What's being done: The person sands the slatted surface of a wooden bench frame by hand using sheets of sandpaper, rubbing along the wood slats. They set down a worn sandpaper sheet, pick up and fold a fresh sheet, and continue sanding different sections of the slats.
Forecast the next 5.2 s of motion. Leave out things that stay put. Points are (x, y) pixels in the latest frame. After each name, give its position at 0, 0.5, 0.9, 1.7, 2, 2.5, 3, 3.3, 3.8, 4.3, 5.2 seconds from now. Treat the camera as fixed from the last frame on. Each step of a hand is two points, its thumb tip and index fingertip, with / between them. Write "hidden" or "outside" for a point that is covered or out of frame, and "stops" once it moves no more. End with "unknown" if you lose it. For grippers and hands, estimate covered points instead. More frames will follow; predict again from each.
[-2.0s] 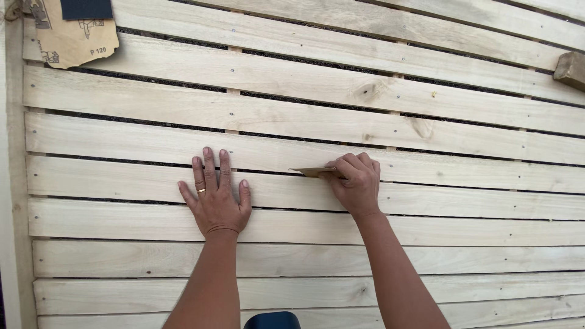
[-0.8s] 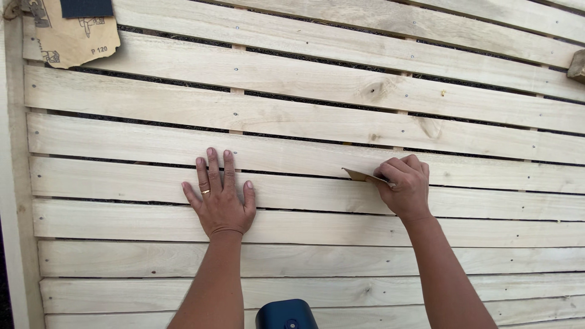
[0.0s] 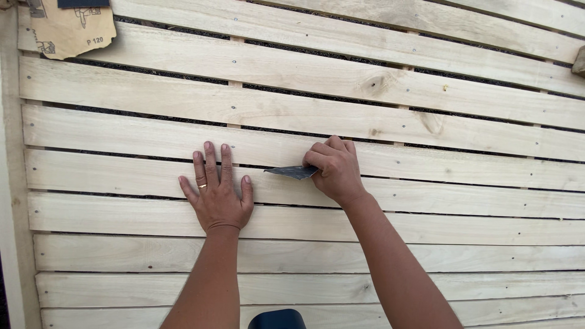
folded tan and black sandpaper sheet: (294, 171) (399, 170) (392, 155) (354, 156) (343, 157) (439, 158) (377, 154) (319, 140) (415, 132) (380, 130) (339, 113)
left hand: (245, 178)/(225, 146) (244, 179)/(225, 147) (245, 179)/(225, 146) (244, 178)/(222, 147) (243, 178)/(221, 148) (241, 175)/(222, 144) (214, 168)/(189, 137) (198, 143)/(171, 111) (199, 148)/(176, 115) stops
right hand: (320, 168)/(318, 168) (392, 189)/(417, 170) (360, 154)/(408, 145) (342, 168)/(339, 145) (326, 158)/(338, 134) (427, 165)/(439, 147) (364, 162)/(369, 139) (299, 142)/(313, 120) (397, 130)/(409, 112) (367, 132)/(370, 109) (333, 126)/(332, 106)

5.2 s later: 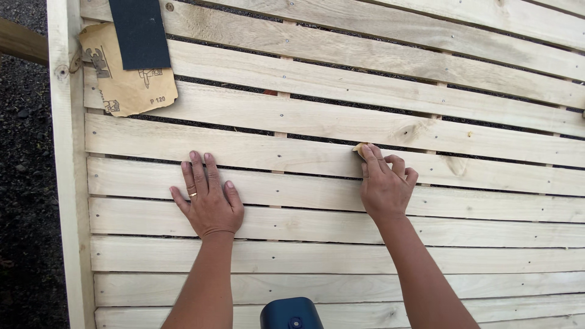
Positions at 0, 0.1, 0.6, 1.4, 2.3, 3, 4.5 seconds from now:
folded tan and black sandpaper sheet: (364, 151) (341, 149) (408, 179) (290, 169) (414, 171) (222, 196) (126, 136)
left hand: (227, 183)/(206, 154) (228, 184)/(207, 154) (228, 185)/(206, 156) (222, 184)/(201, 155) (222, 184)/(201, 155) (226, 186)/(219, 166) (160, 143)/(136, 121)
right hand: (358, 163)/(357, 144) (340, 162)/(342, 143) (389, 177)/(404, 159) (277, 179)/(278, 156) (403, 175)/(407, 156) (231, 182)/(222, 188) (306, 153)/(317, 127)

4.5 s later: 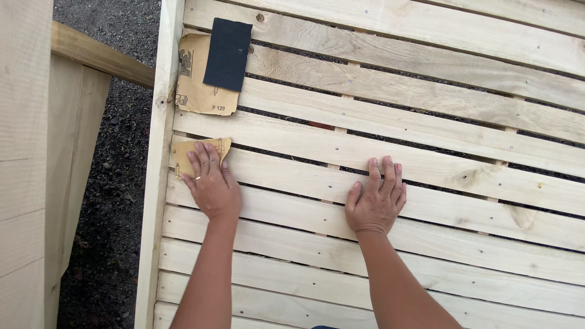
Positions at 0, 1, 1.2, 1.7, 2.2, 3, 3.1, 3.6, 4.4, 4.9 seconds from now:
folded tan and black sandpaper sheet: (198, 154) (194, 153) (306, 183) (300, 174) (284, 170) (454, 201) (460, 200) (388, 195) (229, 190) (258, 312)
left hand: (224, 162)/(207, 142) (215, 165)/(202, 143) (310, 199)/(312, 171) (308, 191)/(305, 163) (301, 188)/(294, 163) (452, 231)/(461, 199) (452, 230)/(467, 199) (388, 221)/(400, 194) (230, 195)/(221, 166) (253, 326)/(254, 300)
right hand: (358, 186)/(372, 161) (358, 185)/(373, 160) (359, 186)/(374, 161) (358, 187)/(374, 162) (355, 185)/(369, 160) (458, 241)/(483, 229) (457, 241)/(485, 229) (452, 238)/(480, 226) (462, 227)/(489, 207) (388, 289)/(392, 241)

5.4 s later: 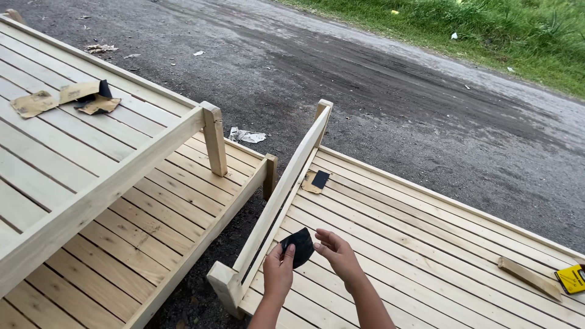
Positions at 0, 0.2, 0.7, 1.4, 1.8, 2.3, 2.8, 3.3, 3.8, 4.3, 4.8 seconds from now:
folded tan and black sandpaper sheet: (298, 247) (264, 254) (276, 217) (345, 233) (379, 303) (355, 298) (376, 235) (389, 245) (379, 239) (378, 182) (378, 130)
left hand: (293, 243)/(296, 243) (260, 245)/(263, 246) (205, 216)/(211, 213) (286, 185)/(292, 184) (331, 216)/(340, 217) (343, 221)/(351, 224) (374, 193)/(382, 198) (389, 184)/(398, 186) (386, 174)/(398, 170) (385, 147)/(393, 151) (370, 107)/(377, 109)
right hand: (315, 244)/(317, 230) (276, 258)/(276, 255) (284, 209)/(281, 206) (347, 233)/(351, 234) (374, 300)/(387, 307) (348, 292)/(373, 292) (382, 226)/(406, 252) (400, 243)/(424, 268) (383, 230)/(410, 263) (383, 175)/(400, 198) (383, 126)/(397, 140)

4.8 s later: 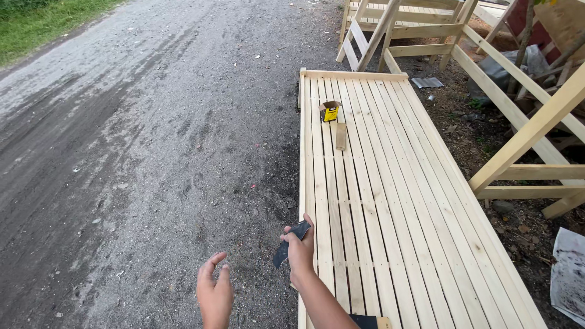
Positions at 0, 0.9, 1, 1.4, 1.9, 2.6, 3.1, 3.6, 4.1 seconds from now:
folded tan and black sandpaper sheet: (290, 243) (328, 265) (339, 281) outside outside outside outside outside (356, 280)
stack of tan P120 and black sandpaper sheets: (370, 323) (370, 323) (370, 323) (370, 323) (370, 323) (370, 323) outside outside (370, 230)
left hand: (226, 266)/(225, 254) (289, 226)/(295, 219) (307, 233)/(315, 227) (349, 292)/(358, 295) outside outside outside outside (354, 240)/(352, 239)
right hand: (288, 236)/(303, 215) (331, 258)/(351, 263) (344, 275)/(363, 285) outside outside outside outside outside (347, 276)/(369, 282)

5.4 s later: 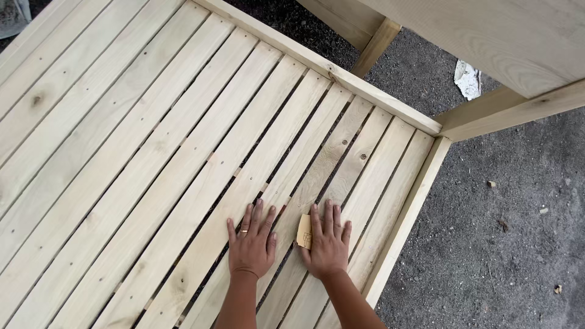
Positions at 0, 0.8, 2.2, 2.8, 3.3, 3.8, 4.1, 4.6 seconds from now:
folded tan and black sandpaper sheet: (308, 231) (310, 228) (239, 153) (191, 278) (238, 206) (239, 177) (214, 219) (227, 184)
left hand: (273, 232)/(273, 205) (276, 226)/(276, 199) (259, 160)/(259, 138) (214, 278)/(217, 256) (248, 222)/(254, 202) (252, 189)/(258, 170) (224, 234)/(230, 213) (239, 196)/(245, 178)
right hand: (300, 241)/(316, 204) (311, 241)/(314, 212) (253, 226)/(265, 206) (283, 222)/(297, 204) (281, 227)/(293, 207) stops

